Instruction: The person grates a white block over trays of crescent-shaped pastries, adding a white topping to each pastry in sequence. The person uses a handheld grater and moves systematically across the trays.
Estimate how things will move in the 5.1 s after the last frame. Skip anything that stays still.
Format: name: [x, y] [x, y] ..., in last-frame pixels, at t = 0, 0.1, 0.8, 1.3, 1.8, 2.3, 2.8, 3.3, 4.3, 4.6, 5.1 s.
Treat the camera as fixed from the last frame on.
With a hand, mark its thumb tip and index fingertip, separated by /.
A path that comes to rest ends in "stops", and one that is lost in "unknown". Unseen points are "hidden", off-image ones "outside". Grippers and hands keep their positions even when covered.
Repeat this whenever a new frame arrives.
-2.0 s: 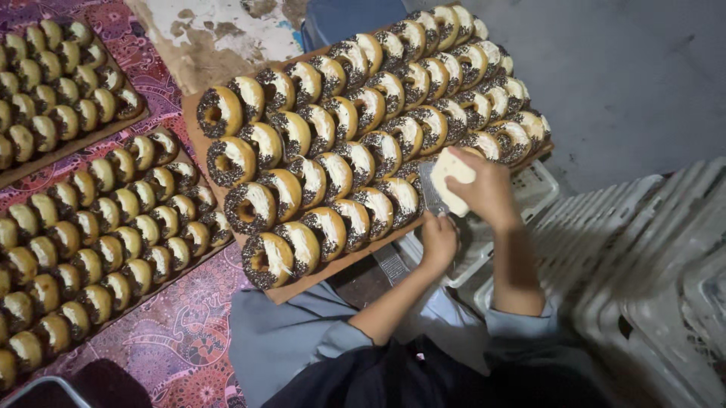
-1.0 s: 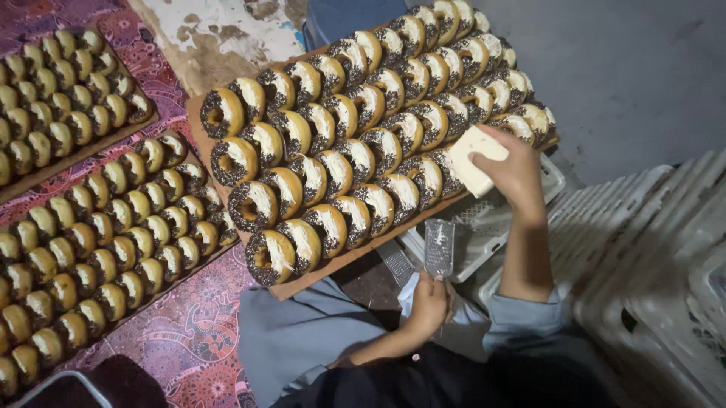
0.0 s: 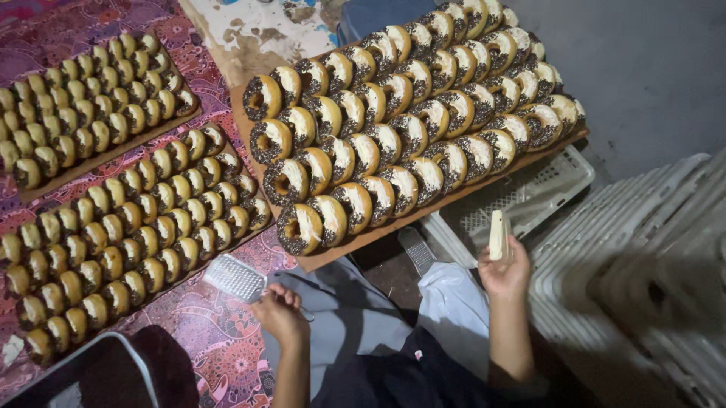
white cheese block: [498, 236] [493, 240] [323, 164] [245, 123] [248, 116] [249, 125] [258, 125] [257, 87] [244, 82] [265, 76] [268, 108]
small metal hand grater: [235, 278] [242, 278] [265, 181] [253, 148] [259, 140] [262, 149] [270, 155] [263, 146] [281, 141] [279, 130] [279, 134]
left hand: [266, 288]/[268, 291] [272, 288]/[273, 290] [276, 207]/[289, 215] [269, 167]/[279, 176] [270, 163]/[280, 171] [278, 166]/[288, 172] [278, 173]/[285, 178] [269, 165]/[278, 172] [284, 160]/[290, 168] [285, 150]/[294, 157] [289, 149]/[296, 157]
right hand: [512, 239]/[504, 232] [508, 243]/[500, 236] [317, 167]/[324, 134] [239, 119]/[239, 92] [245, 113]/[248, 86] [246, 126]/[248, 101] [253, 123]/[255, 102] [249, 84]/[254, 63] [239, 78]/[238, 58] [258, 76]/[260, 51] [265, 108]/[266, 86]

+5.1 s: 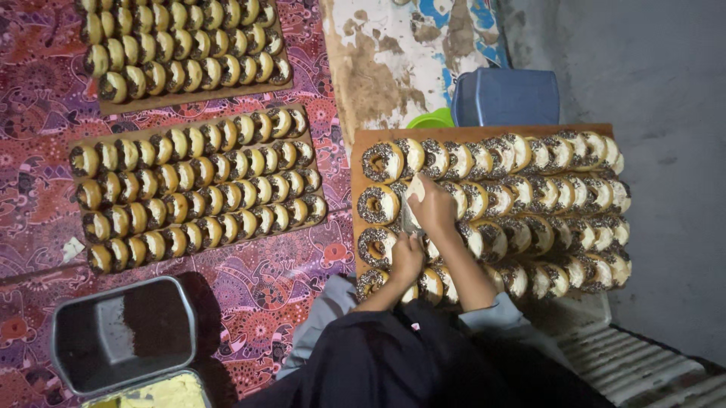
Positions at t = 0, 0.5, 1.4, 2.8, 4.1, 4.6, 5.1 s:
white cheese block: [415, 197] [424, 192] [417, 147] [447, 154] [446, 196] [511, 201] [476, 190]
small metal hand grater: [408, 212] [412, 255] [411, 163] [446, 186] [443, 229] [461, 233] [462, 206]
left hand: [413, 234]/[415, 240] [409, 278]/[413, 284] [418, 185]/[423, 191] [447, 202]/[447, 211] [443, 250]/[444, 258] [456, 255]/[457, 263] [467, 224]/[467, 223]
right hand: [412, 196]/[421, 174] [417, 190]/[427, 167] [413, 145]/[419, 125] [443, 153]/[450, 134] [443, 197]/[450, 177] [508, 196]/[519, 175] [471, 188]/[481, 166]

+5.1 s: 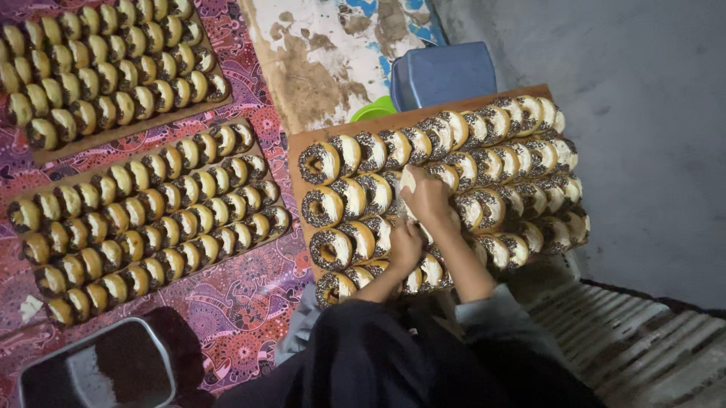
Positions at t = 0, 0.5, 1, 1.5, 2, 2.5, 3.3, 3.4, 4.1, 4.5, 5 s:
white cheese block: [408, 187] [412, 184] [413, 154] [397, 142] [448, 166] [434, 192] [452, 172] [446, 164] [417, 131] [436, 131] [544, 258]
small metal hand grater: [403, 204] [407, 241] [400, 162] [404, 175] [426, 215] [426, 210] [422, 203] [419, 177] [414, 154] [421, 206] [245, 240]
left hand: [410, 221]/[411, 219] [407, 262]/[408, 267] [407, 182]/[407, 189] [406, 196]/[411, 205] [427, 238]/[429, 243] [433, 229]/[434, 230] [423, 230]/[427, 236] [421, 202]/[423, 205] [418, 171]/[418, 174] [416, 229]/[419, 232] [272, 243]/[273, 255]
right hand: [403, 186]/[409, 163] [406, 179]/[413, 155] [408, 153]/[411, 128] [393, 141]/[394, 120] [444, 166]/[449, 139] [430, 193]/[436, 172] [449, 169]/[457, 146] [442, 163]/[451, 140] [415, 133]/[418, 114] [432, 130]/[440, 109] [553, 257]/[560, 246]

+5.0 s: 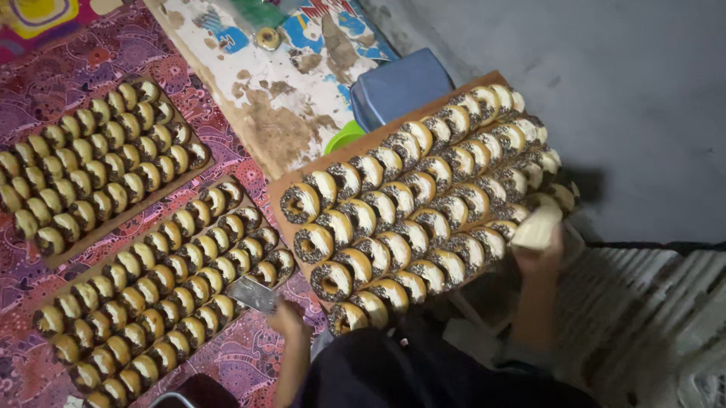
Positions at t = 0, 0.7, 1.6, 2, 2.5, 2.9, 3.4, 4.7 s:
white cheese block: [535, 229] [515, 279] [512, 287] [537, 298] [477, 210] [453, 187] [441, 179] [559, 267]
small metal hand grater: [252, 295] [306, 289] [297, 277] [276, 273] [441, 203] [439, 194] [444, 201] [480, 328]
left hand: [278, 290]/[282, 301] [328, 309]/[327, 318] [317, 297]/[318, 301] [302, 298]/[314, 292] [443, 225]/[453, 235] [450, 212]/[452, 218] [453, 217]/[454, 220] [473, 337]/[475, 339]
right hand: [543, 225]/[547, 213] [517, 258]/[505, 266] [515, 260]/[503, 260] [552, 273]/[529, 274] [478, 209]/[481, 193] [450, 187]/[454, 167] [438, 179]/[442, 162] [576, 263]/[567, 252]

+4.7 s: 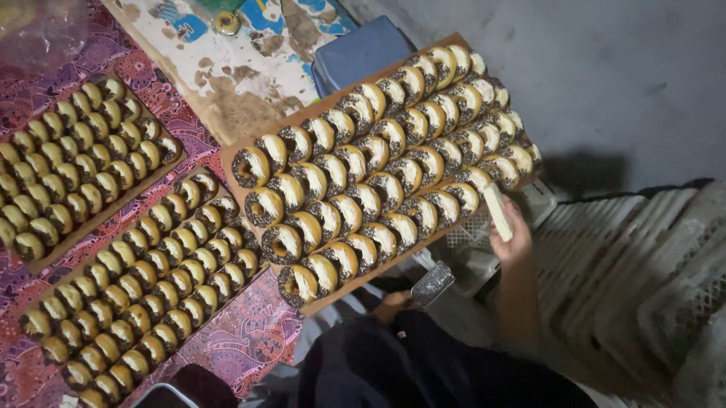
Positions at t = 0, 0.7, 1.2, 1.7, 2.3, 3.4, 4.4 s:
white cheese block: [497, 212] [469, 264] [451, 254] [447, 249] [478, 290] [472, 356] [456, 341]
small metal hand grater: [432, 284] [313, 341] [276, 343] [267, 341] [326, 316] hidden [391, 279]
left hand: [424, 293]/[429, 296] [335, 338]/[342, 340] [303, 333]/[311, 331] [295, 334]/[302, 334] [340, 321]/[353, 316] [411, 266]/[411, 259] [394, 361]/[390, 346]
right hand: [511, 206]/[504, 197] [474, 244]/[459, 246] [451, 232]/[438, 237] [452, 230]/[444, 231] [485, 266]/[472, 270] [475, 335]/[470, 335] [462, 340]/[455, 321]

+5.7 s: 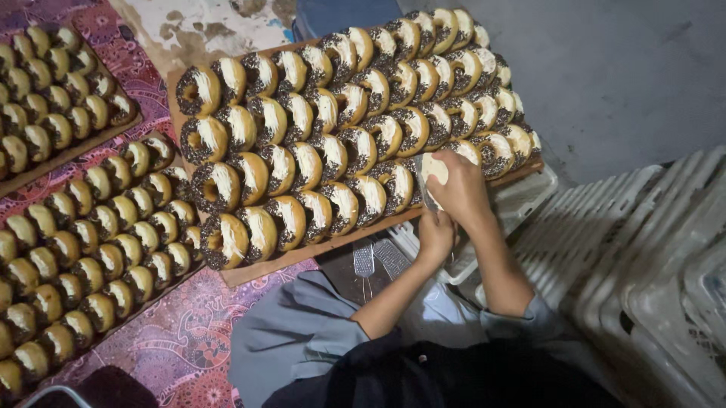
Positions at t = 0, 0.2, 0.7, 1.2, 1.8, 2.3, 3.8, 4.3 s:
white cheese block: [434, 176] [433, 173] [433, 167] [460, 153] [402, 113] [389, 103] [349, 17] [333, 28]
long metal hand grater: [425, 184] [428, 186] [438, 199] [437, 253] [388, 138] [395, 148] [343, 64] [338, 53]
left hand: [444, 209]/[450, 217] [446, 211]/[447, 216] [450, 223]/[452, 232] [439, 282]/[440, 289] [403, 157]/[407, 170] [404, 173]/[409, 188] [351, 80]/[362, 93] [348, 67]/[355, 82]
right hand: [432, 175]/[437, 155] [431, 171]/[437, 153] [428, 162]/[433, 148] [454, 146]/[463, 127] [398, 110]/[402, 90] [385, 98]/[388, 86] [344, 10]/outside [330, 22]/[335, 11]

